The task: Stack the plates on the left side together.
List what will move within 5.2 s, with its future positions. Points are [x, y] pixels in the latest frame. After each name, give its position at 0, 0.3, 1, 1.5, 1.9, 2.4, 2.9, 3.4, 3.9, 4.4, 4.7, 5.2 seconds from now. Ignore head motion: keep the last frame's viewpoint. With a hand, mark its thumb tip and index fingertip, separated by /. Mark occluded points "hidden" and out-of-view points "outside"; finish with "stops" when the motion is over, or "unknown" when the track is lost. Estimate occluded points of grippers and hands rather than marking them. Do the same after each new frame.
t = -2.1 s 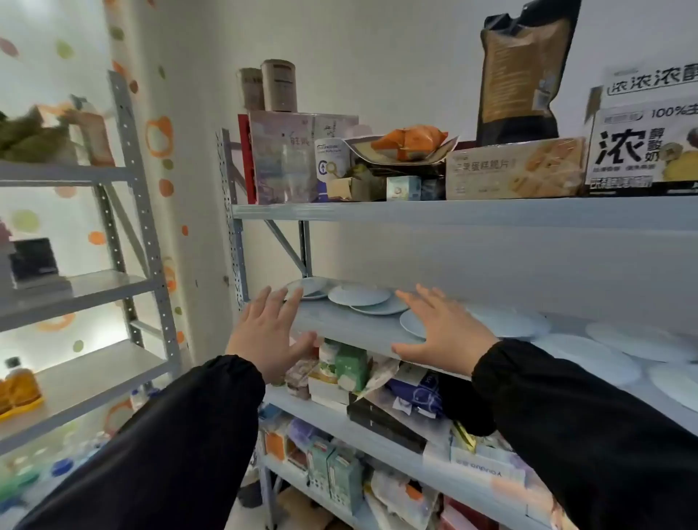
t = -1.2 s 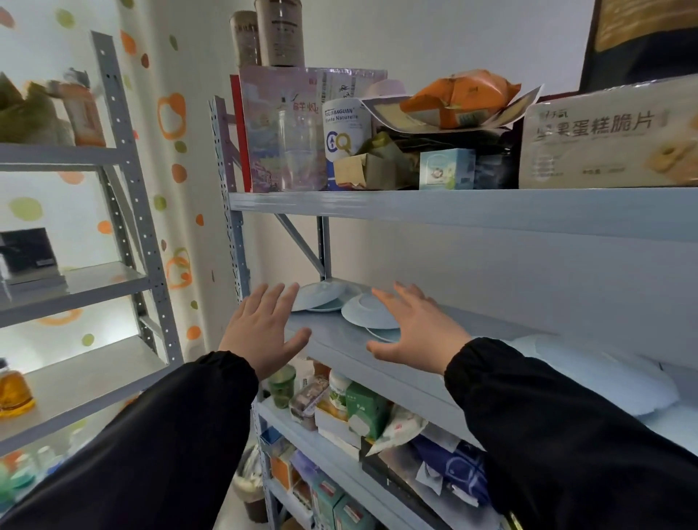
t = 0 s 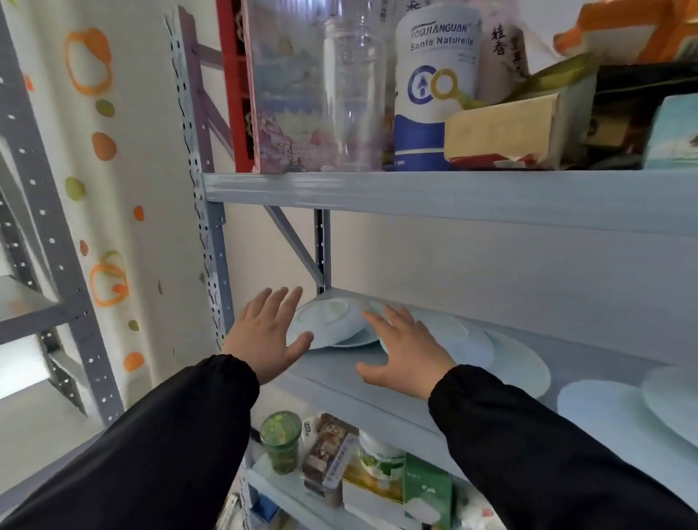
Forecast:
pale blue plate: [326, 321] [326, 321] [326, 321] [328, 318] [304, 274] [333, 299] [340, 305] [332, 300] stops
pale blue plate: [447, 339] [447, 339] [447, 339] [447, 339] [447, 339] [447, 339] [447, 339] [447, 339] [436, 334] [410, 308] [394, 277] [368, 297]
left hand: [308, 330]/[296, 284] [314, 333]/[305, 291] [328, 338]/[318, 298] [309, 346]/[322, 314] [262, 287]/[268, 284] [304, 316]/[304, 314] [300, 327]/[283, 316] [311, 314]/[296, 290] [317, 327]/[307, 296] [306, 327]/[298, 301] stops
right hand: [358, 364]/[368, 307] [364, 371]/[375, 318] [411, 359]/[391, 330] [414, 360]/[396, 330] [409, 363]/[398, 325] [407, 363]/[400, 322] [411, 362]/[403, 323] [419, 359]/[407, 323] [418, 357]/[405, 323] [441, 318]/[408, 292] [430, 276]/[406, 253] [397, 313]/[400, 304]

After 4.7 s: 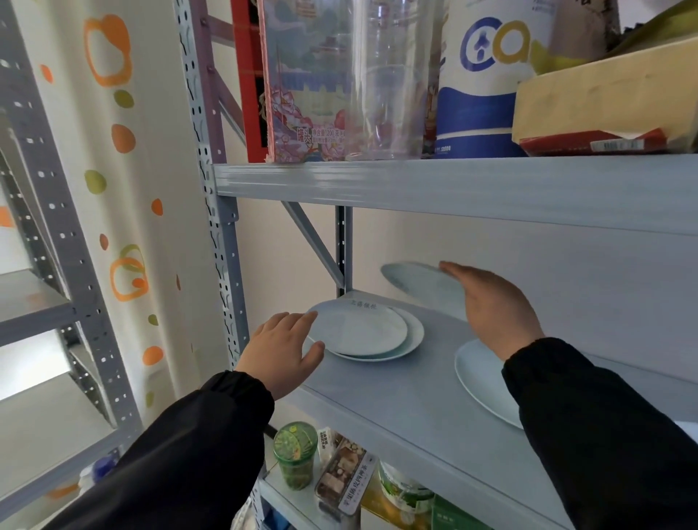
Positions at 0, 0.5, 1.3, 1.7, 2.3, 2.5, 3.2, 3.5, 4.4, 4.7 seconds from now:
pale blue plate: [432, 288] [398, 308] [415, 320] stops
pale blue plate: [487, 379] [487, 379] [487, 379] [487, 379] [487, 379] [535, 382] [466, 288] [369, 284] [339, 315] [345, 315]
left hand: [320, 339]/[312, 308] [319, 344]/[310, 311] [323, 351]/[315, 317] [391, 352]/[382, 321] [522, 428]/[527, 381] [511, 418]/[535, 404] [416, 329]/[448, 313] [341, 313]/[370, 296] [345, 351]/[353, 327] [369, 349]/[370, 319]
right hand: [473, 286]/[443, 258] [429, 325]/[432, 314] [398, 324]/[416, 301] [455, 344]/[462, 349] [579, 387]/[576, 374] [584, 387]/[580, 375] [543, 349]/[544, 294] [471, 366]/[468, 315] [445, 388]/[441, 344] [445, 386]/[443, 341]

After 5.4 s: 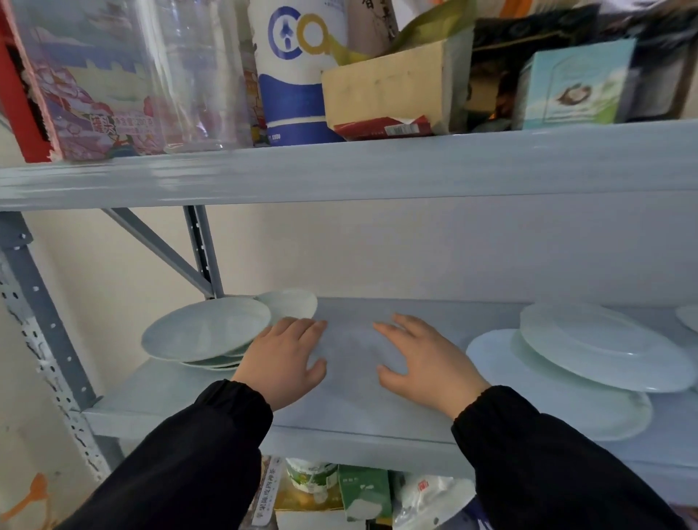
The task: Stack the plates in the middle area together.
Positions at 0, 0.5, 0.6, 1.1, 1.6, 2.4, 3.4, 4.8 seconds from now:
pale blue plate: [556, 388] [556, 388] [556, 388] [556, 388] [557, 380] [450, 345] [410, 353] [410, 353]
pale blue plate: [605, 345] [605, 345] [605, 345] [605, 345] [608, 342] [560, 304] [482, 331] [438, 336]
left hand: [321, 359]/[318, 326] [454, 381]/[449, 345] [480, 379]/[472, 342] [589, 407]/[564, 363] [618, 443]/[575, 394] [475, 387]/[463, 360] [393, 358]/[385, 327] [570, 361]/[549, 335]
right hand: [379, 363]/[373, 315] [512, 381]/[511, 328] [539, 379]/[535, 326] [591, 373]/[579, 322] [591, 385]/[573, 331] [610, 327]/[564, 284] [533, 350]/[514, 317] [669, 393]/[678, 341]

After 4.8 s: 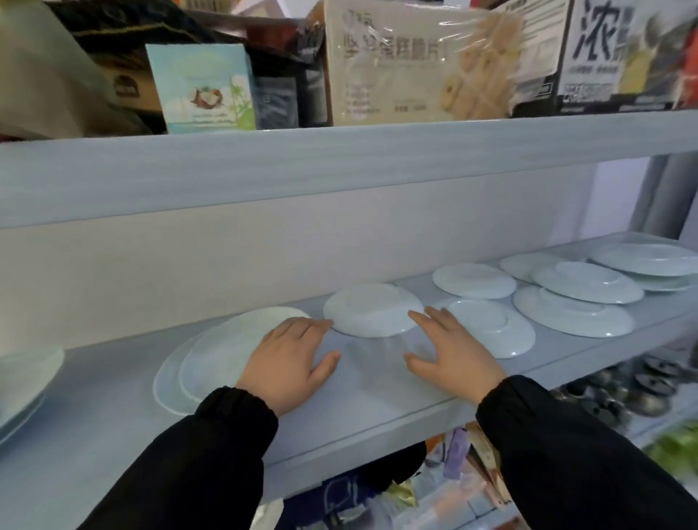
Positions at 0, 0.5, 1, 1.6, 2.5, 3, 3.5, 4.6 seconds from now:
pale blue plate: [373, 309] [373, 309] [389, 304] [397, 345] [395, 320] [264, 314] [211, 364] [273, 352]
left hand: [333, 351]/[323, 328] [405, 335]/[389, 309] [415, 330]/[385, 305] [439, 379]/[403, 338] [339, 364]/[359, 322] [194, 355]/[209, 331] [166, 397]/[161, 395] [395, 350]/[370, 329]
right hand: [406, 353]/[411, 307] [452, 339]/[445, 301] [464, 337]/[452, 307] [461, 338]/[452, 303] [450, 339]/[444, 298] [364, 364]/[348, 317] [353, 367]/[344, 323] [469, 342]/[457, 317]

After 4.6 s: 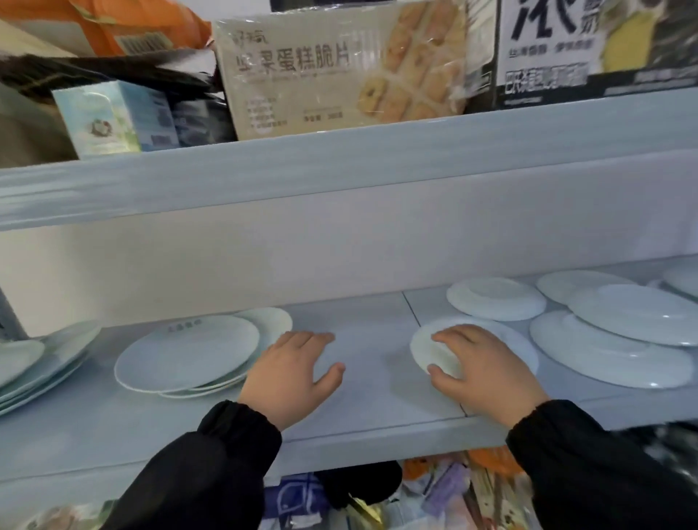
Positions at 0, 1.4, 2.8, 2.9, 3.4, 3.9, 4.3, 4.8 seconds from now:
pale blue plate: [474, 350] [463, 349] [419, 333] [411, 311] [397, 337] stops
left hand: [339, 363]/[330, 339] [389, 351]/[390, 335] [347, 333]/[342, 324] [342, 330]/[337, 317] [352, 340]/[349, 324] [357, 345]/[355, 328] [361, 347]/[359, 332] [363, 349]/[362, 335]
right hand: [432, 367]/[434, 337] [473, 384]/[476, 346] [451, 349]/[440, 329] [441, 315]/[436, 299] [429, 333]/[427, 315] [430, 334]/[427, 323] [430, 338]/[427, 328] [453, 348]/[452, 328]

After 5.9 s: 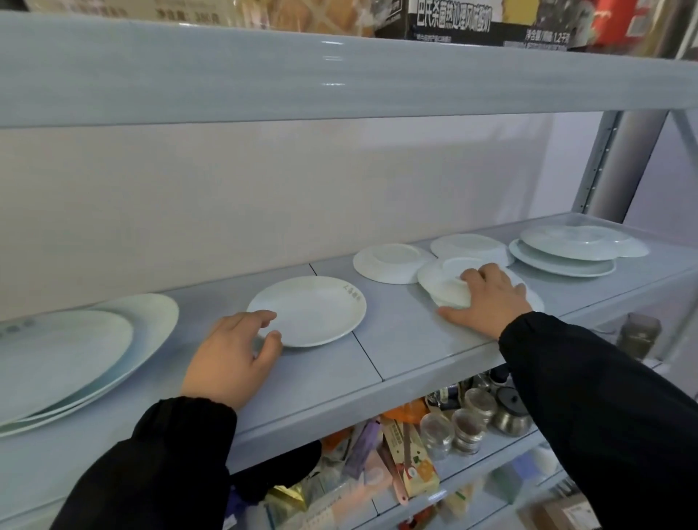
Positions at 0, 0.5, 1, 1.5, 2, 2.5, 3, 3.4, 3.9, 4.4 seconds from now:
pale blue plate: [467, 281] [435, 278] [373, 228] [338, 292] [321, 300] [321, 300] [315, 299] stops
pale blue plate: [531, 301] [531, 301] [531, 301] [531, 301] [531, 301] [531, 301] [531, 301] [531, 301] [475, 299] [489, 321]
left hand: [273, 333]/[272, 316] [271, 331]/[272, 316] [267, 330]/[267, 315] [265, 327]/[264, 311] [261, 329]/[263, 312] [260, 329]/[261, 313] [274, 330]/[275, 313] [399, 308]/[396, 288] [508, 326]/[482, 283] [483, 374]/[486, 322]
right hand: [441, 309]/[463, 282] [463, 288]/[428, 262] [407, 243]/[407, 205] [374, 292]/[389, 259] [360, 289]/[360, 270] [359, 290]/[360, 271] [420, 303]/[417, 278] [483, 307]/[481, 277] [514, 298]/[500, 274] [501, 281]/[482, 266]

